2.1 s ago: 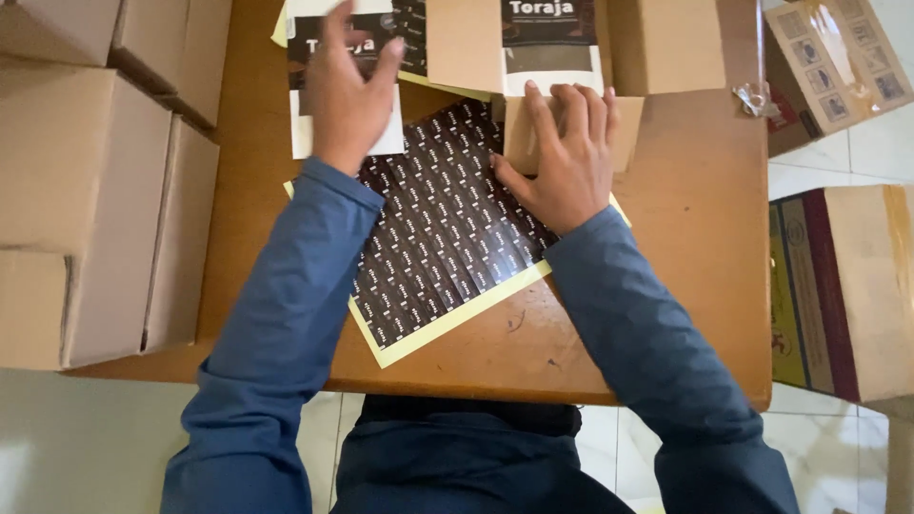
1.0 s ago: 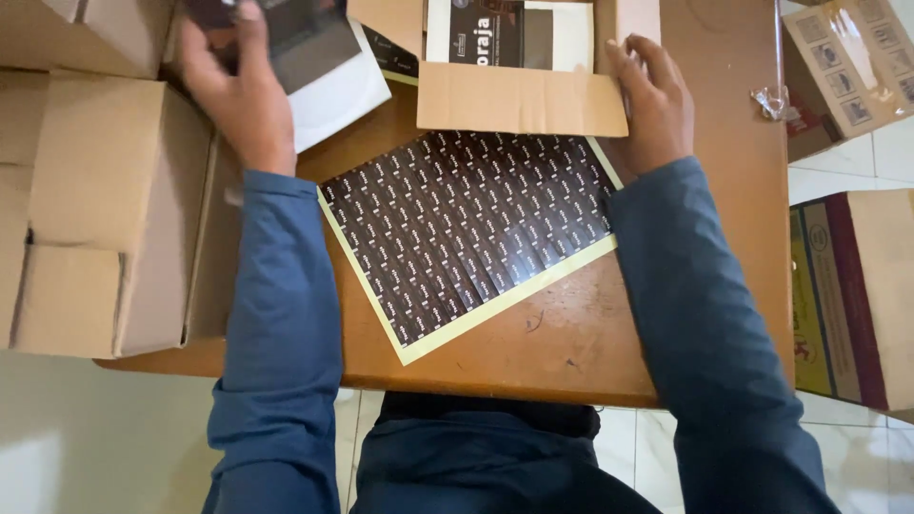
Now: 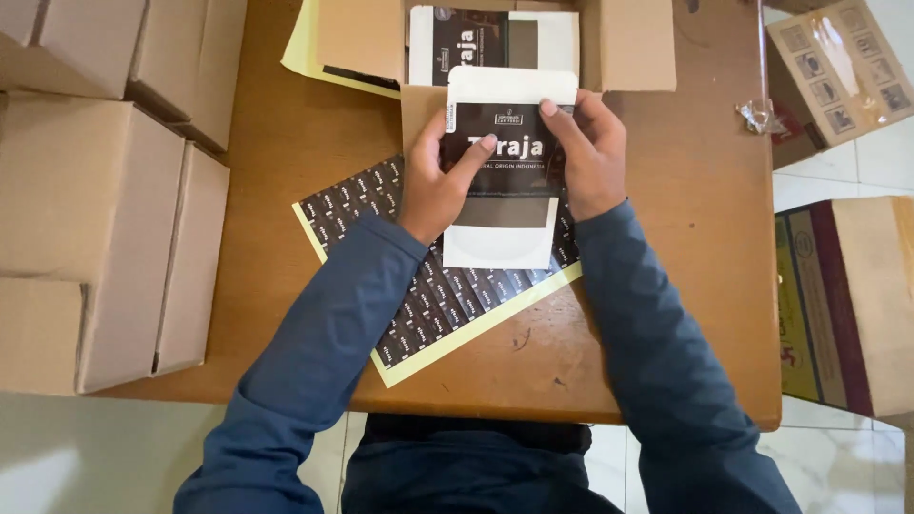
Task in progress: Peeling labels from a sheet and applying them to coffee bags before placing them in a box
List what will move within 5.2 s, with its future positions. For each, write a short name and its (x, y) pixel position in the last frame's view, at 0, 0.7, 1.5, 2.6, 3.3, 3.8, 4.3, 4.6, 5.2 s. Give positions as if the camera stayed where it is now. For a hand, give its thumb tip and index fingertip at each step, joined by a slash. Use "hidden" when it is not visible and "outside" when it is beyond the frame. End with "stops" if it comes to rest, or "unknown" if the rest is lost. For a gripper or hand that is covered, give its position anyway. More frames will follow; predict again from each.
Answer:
Toraja coffee pouch: (506, 167) (503, 212) (510, 222) (515, 221) (516, 222) (516, 221) (513, 221) (518, 217) (520, 217)
left hand: (490, 136)/(485, 105) (512, 147)/(495, 134) (519, 153)/(503, 175) (518, 151)/(504, 171) (513, 151)/(501, 169) (512, 154)/(499, 172) (516, 152)/(502, 157) (509, 145)/(501, 151) (506, 138)/(497, 160)
right hand: (547, 104)/(543, 102) (518, 151)/(527, 143) (513, 151)/(521, 156) (519, 152)/(527, 159) (512, 158)/(523, 156) (515, 157)/(525, 153) (517, 154)/(524, 154) (521, 154)/(532, 153) (532, 148)/(538, 158)

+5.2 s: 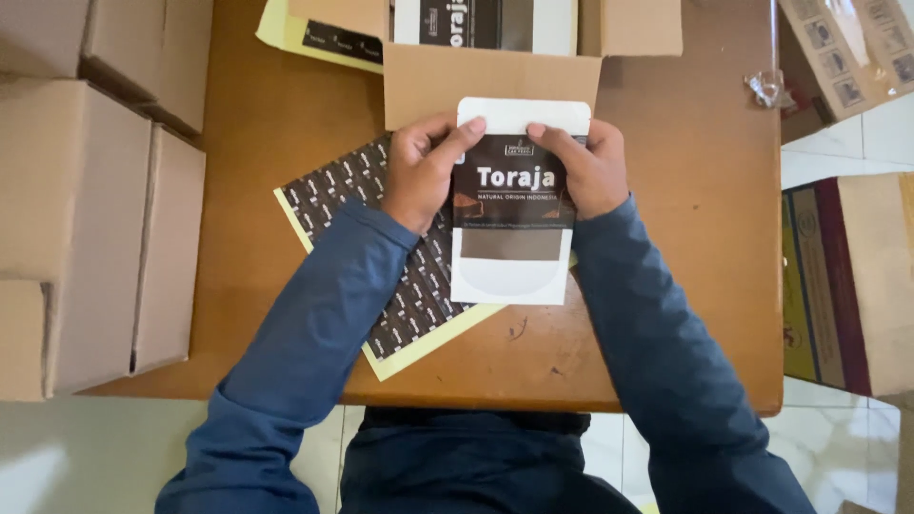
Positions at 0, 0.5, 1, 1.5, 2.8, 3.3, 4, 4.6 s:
left hand: (498, 116)/(490, 141) (504, 136)/(494, 154) (511, 141)/(505, 147) (511, 140)/(501, 138) (506, 135)/(491, 124) (516, 139)/(502, 151) (517, 143)/(508, 140) (517, 139)/(508, 158)
right hand: (527, 126)/(534, 137) (521, 138)/(529, 147) (514, 142)/(522, 150) (523, 136)/(531, 144) (549, 122)/(548, 132) (531, 134)/(534, 143) (517, 141)/(524, 141) (519, 150)/(530, 152)

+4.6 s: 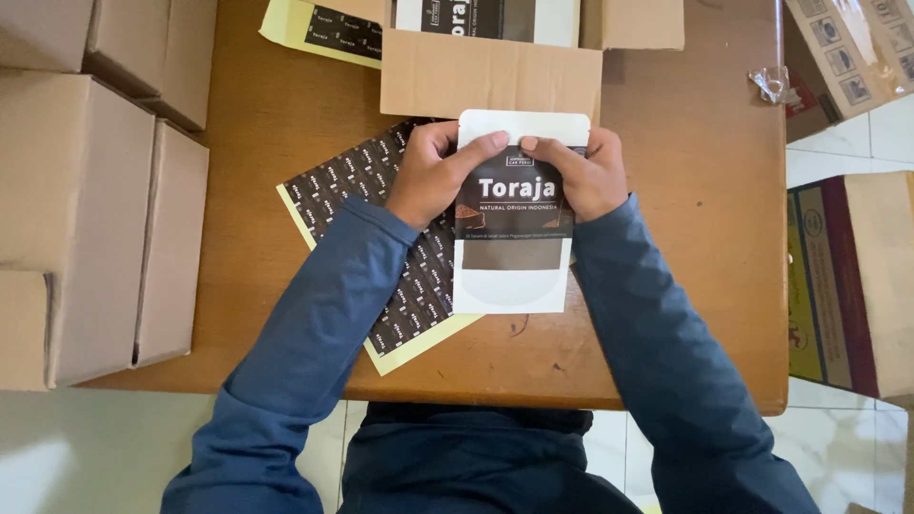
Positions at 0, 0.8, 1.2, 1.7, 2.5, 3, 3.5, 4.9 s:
left hand: (516, 133)/(506, 153) (513, 124)/(494, 173) (499, 123)/(502, 156) (507, 121)/(496, 161) (498, 123)/(473, 168) (503, 124)/(480, 167) (513, 128)/(502, 154) (510, 144)/(506, 143)

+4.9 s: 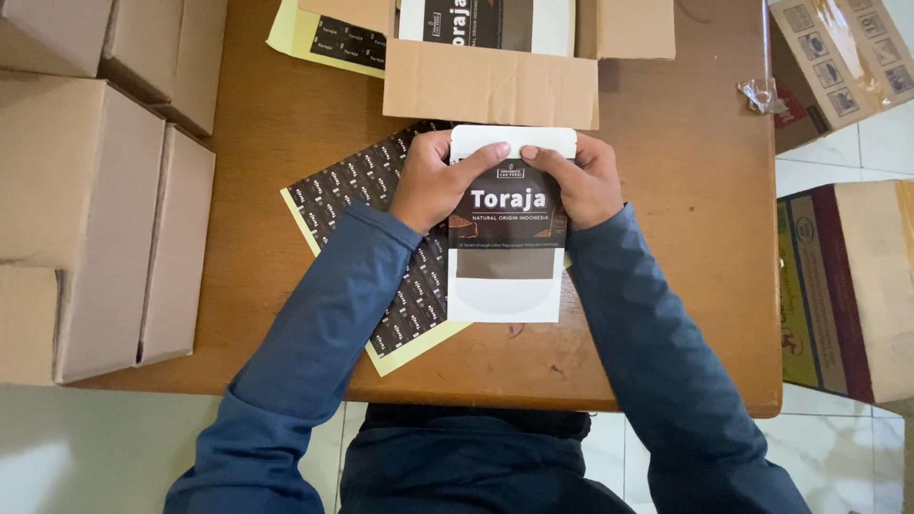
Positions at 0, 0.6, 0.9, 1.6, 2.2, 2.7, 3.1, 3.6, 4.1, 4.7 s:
Toraja coffee pouch: (508, 223) (506, 213) (506, 216) (500, 218) (504, 215) (506, 210) (507, 208) (512, 206) (521, 207) (519, 211)
left hand: (507, 150)/(503, 149) (509, 142)/(498, 147) (507, 148)/(498, 151) (511, 148)/(496, 148) (511, 141)/(497, 150) (505, 137)/(490, 146) stops
right hand: (520, 151)/(526, 153) (519, 148)/(525, 153) (525, 151)/(529, 156) (522, 149)/(529, 149) (536, 141)/(540, 150) (527, 148)/(534, 161) (531, 144)/(535, 159) (529, 140)/(536, 158) (537, 147)/(542, 156) (536, 138)/(539, 152)

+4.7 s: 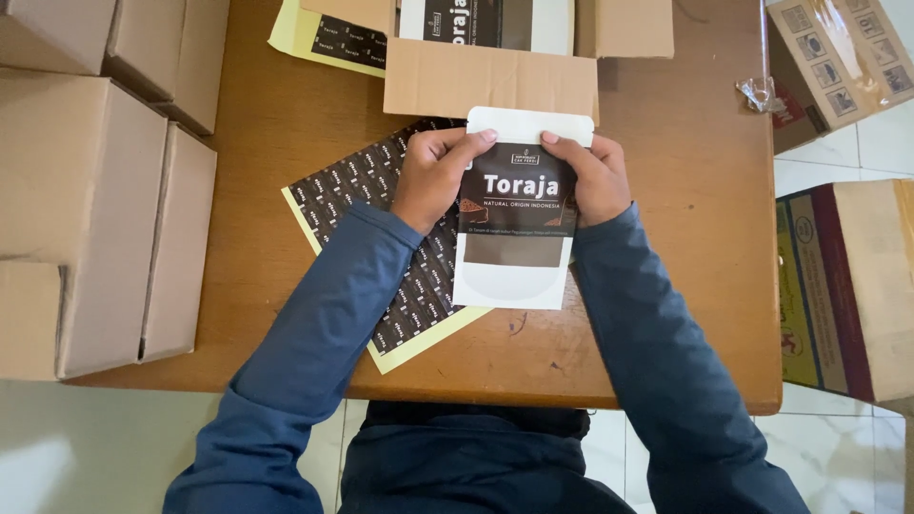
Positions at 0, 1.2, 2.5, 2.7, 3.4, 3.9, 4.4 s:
Toraja coffee pouch: (518, 208) (517, 205) (499, 211) (506, 208) (511, 192) stops
left hand: (501, 129)/(501, 159) (504, 123)/(500, 164) (510, 138)/(495, 151) (510, 136)/(499, 150) (474, 117)/(441, 165) (501, 131)/(500, 135) (522, 140)/(503, 154)
right hand: (535, 136)/(538, 150) (539, 132)/(540, 149) (519, 147)/(528, 148) (531, 142)/(537, 142) (564, 114)/(550, 160) (531, 134)/(526, 140) (554, 122)/(543, 152)

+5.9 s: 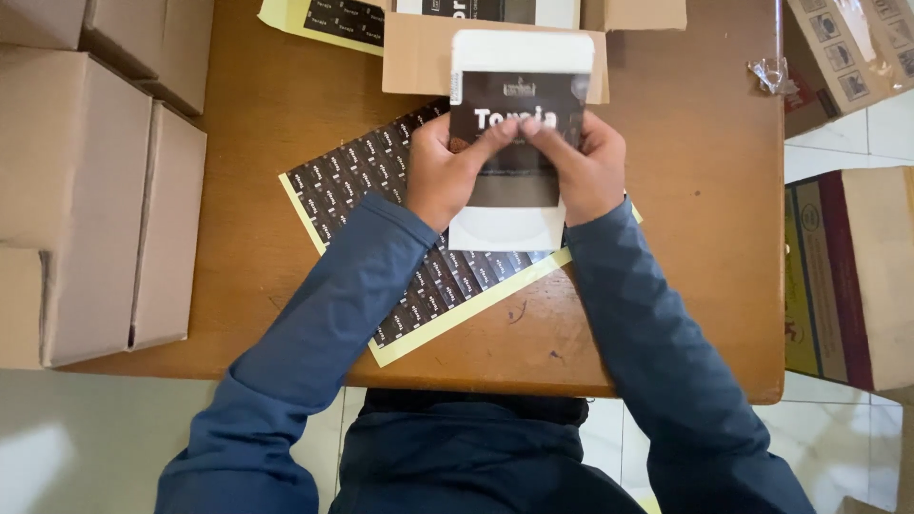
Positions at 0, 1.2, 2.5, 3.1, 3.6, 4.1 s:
Toraja coffee pouch: (514, 141) (519, 118) (522, 101) (515, 92) (522, 89) (531, 79)
left hand: (526, 120)/(508, 136) (463, 95)/(500, 100) (487, 105)/(498, 120) (460, 97)/(489, 108) (470, 101)/(481, 138) (491, 107)/(489, 147)
right hand: (516, 124)/(530, 127) (584, 97)/(545, 118) (576, 98)/(582, 153) (541, 117)/(549, 145) (579, 103)/(577, 157) (564, 108)/(551, 130)

